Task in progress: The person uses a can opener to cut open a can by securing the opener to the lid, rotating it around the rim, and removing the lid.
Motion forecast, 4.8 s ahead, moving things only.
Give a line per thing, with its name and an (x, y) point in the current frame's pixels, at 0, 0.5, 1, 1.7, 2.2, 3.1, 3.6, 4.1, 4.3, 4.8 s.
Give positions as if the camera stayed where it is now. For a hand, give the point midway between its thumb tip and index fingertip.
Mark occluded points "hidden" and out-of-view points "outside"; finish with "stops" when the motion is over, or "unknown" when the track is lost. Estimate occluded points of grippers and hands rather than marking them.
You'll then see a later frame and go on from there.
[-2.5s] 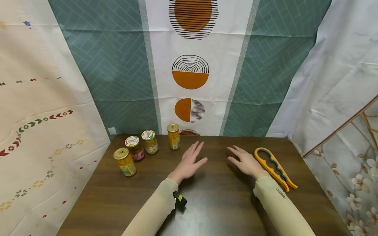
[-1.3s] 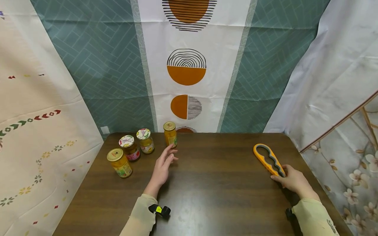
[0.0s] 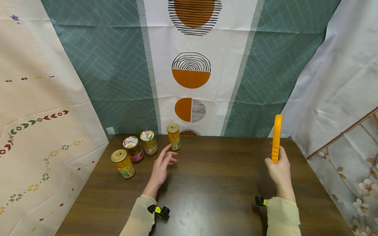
orange and grey jar opener: (276, 138) (286, 138) (284, 138) (266, 139) (235, 148) (225, 157) stops
slim glass jar of yellow fruit: (174, 139) (174, 139) (174, 138) (177, 140) (212, 158) (222, 168) stops
small gold jar lid with white underside: (173, 128) (173, 128) (174, 129) (176, 131) (215, 150) (229, 159) (227, 158) stops
left hand: (169, 149) (167, 146) (170, 139) (179, 138) (214, 161) (227, 171) (225, 169) (225, 169) (225, 169) (224, 173)
right hand: (269, 151) (275, 149) (275, 150) (267, 151) (243, 157) (235, 157) (231, 157) (228, 162) (228, 163) (229, 166)

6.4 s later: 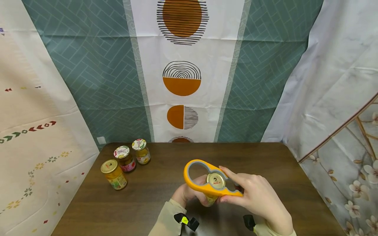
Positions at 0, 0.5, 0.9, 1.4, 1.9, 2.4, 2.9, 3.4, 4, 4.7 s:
orange and grey jar opener: (211, 179) (212, 177) (217, 173) (221, 171) (227, 168) (235, 166) (244, 164) (250, 163) stops
slim glass jar of yellow fruit: (210, 195) (210, 193) (210, 189) (207, 182) (204, 176) (204, 172) (203, 167) (208, 167) (213, 165) (225, 159)
small gold jar lid with white underside: (216, 181) (217, 179) (221, 174) (226, 173) (232, 170) (239, 167) (248, 165) (253, 164) stops
left hand: (213, 197) (212, 199) (213, 196) (211, 189) (207, 184) (208, 178) (208, 172) (211, 171) (216, 168) (229, 162)
right hand: (220, 185) (221, 184) (225, 180) (229, 179) (236, 175) (243, 174) (252, 172) (257, 172) stops

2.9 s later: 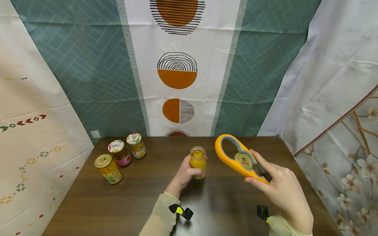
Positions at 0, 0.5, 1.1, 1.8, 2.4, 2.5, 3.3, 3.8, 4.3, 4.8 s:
orange and grey jar opener: (240, 159) (246, 159) (248, 158) (248, 158) (248, 158) (248, 157) (247, 158) (248, 158) (247, 159) (235, 161)
slim glass jar of yellow fruit: (198, 163) (204, 162) (209, 161) (221, 154) (222, 154) (222, 154) (222, 154) (223, 155) (224, 155) (226, 155)
small gold jar lid with white underside: (243, 161) (249, 160) (251, 159) (251, 159) (251, 159) (252, 159) (250, 159) (250, 160) (250, 161) (239, 163)
left hand: (203, 167) (207, 166) (211, 163) (225, 156) (224, 156) (224, 156) (224, 156) (224, 156) (222, 156) (197, 147)
right hand: (247, 167) (252, 167) (255, 167) (255, 166) (256, 166) (256, 166) (255, 166) (256, 167) (255, 167) (243, 169)

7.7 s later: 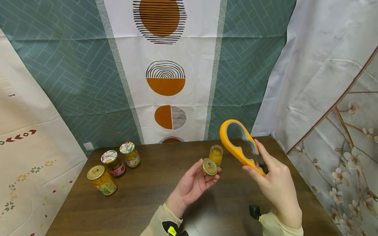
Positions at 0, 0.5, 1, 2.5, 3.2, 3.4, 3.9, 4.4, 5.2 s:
orange and grey jar opener: (242, 147) (246, 145) (246, 145) (245, 145) (243, 146) (243, 146) (242, 146) (239, 148) (224, 158)
small gold jar lid with white underside: (210, 167) (212, 168) (212, 169) (217, 180) stops
left hand: (207, 162) (209, 163) (210, 165) (218, 183) (216, 185) (215, 184) (213, 182) (213, 182) (192, 169)
right hand: (248, 156) (252, 154) (252, 154) (251, 153) (249, 154) (249, 153) (248, 154) (245, 156) (232, 164)

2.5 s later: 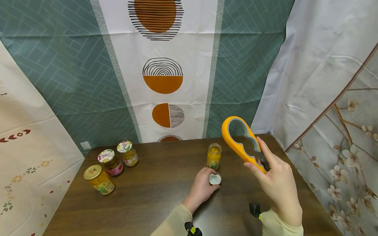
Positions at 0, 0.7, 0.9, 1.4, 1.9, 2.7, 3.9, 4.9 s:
orange and grey jar opener: (244, 144) (242, 145) (242, 145) (241, 145) (238, 147) (222, 157) stops
left hand: (217, 181) (214, 183) (214, 183) (212, 181) (212, 180) (190, 168) (65, 171) (99, 174)
right hand: (250, 152) (248, 153) (248, 152) (247, 153) (244, 155) (230, 163) stops

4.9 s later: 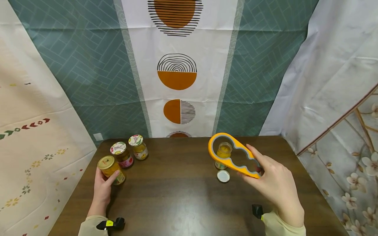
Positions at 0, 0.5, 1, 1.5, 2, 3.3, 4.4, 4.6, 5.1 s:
orange and grey jar opener: (234, 156) (233, 155) (235, 156) (230, 157) (224, 161) (212, 171) (210, 174) (210, 176) (210, 180)
wide jar of orange fruit with gold lid: (111, 170) (113, 170) (111, 170) (140, 161) (201, 168) (210, 182) (209, 187) (208, 189) (209, 193)
left hand: (111, 166) (116, 166) (114, 164) (146, 158) (206, 171) (218, 182) (217, 190) (215, 195) (213, 198)
right hand: (242, 161) (242, 161) (244, 162) (238, 164) (232, 167) (218, 173) (217, 181) (217, 183) (217, 186)

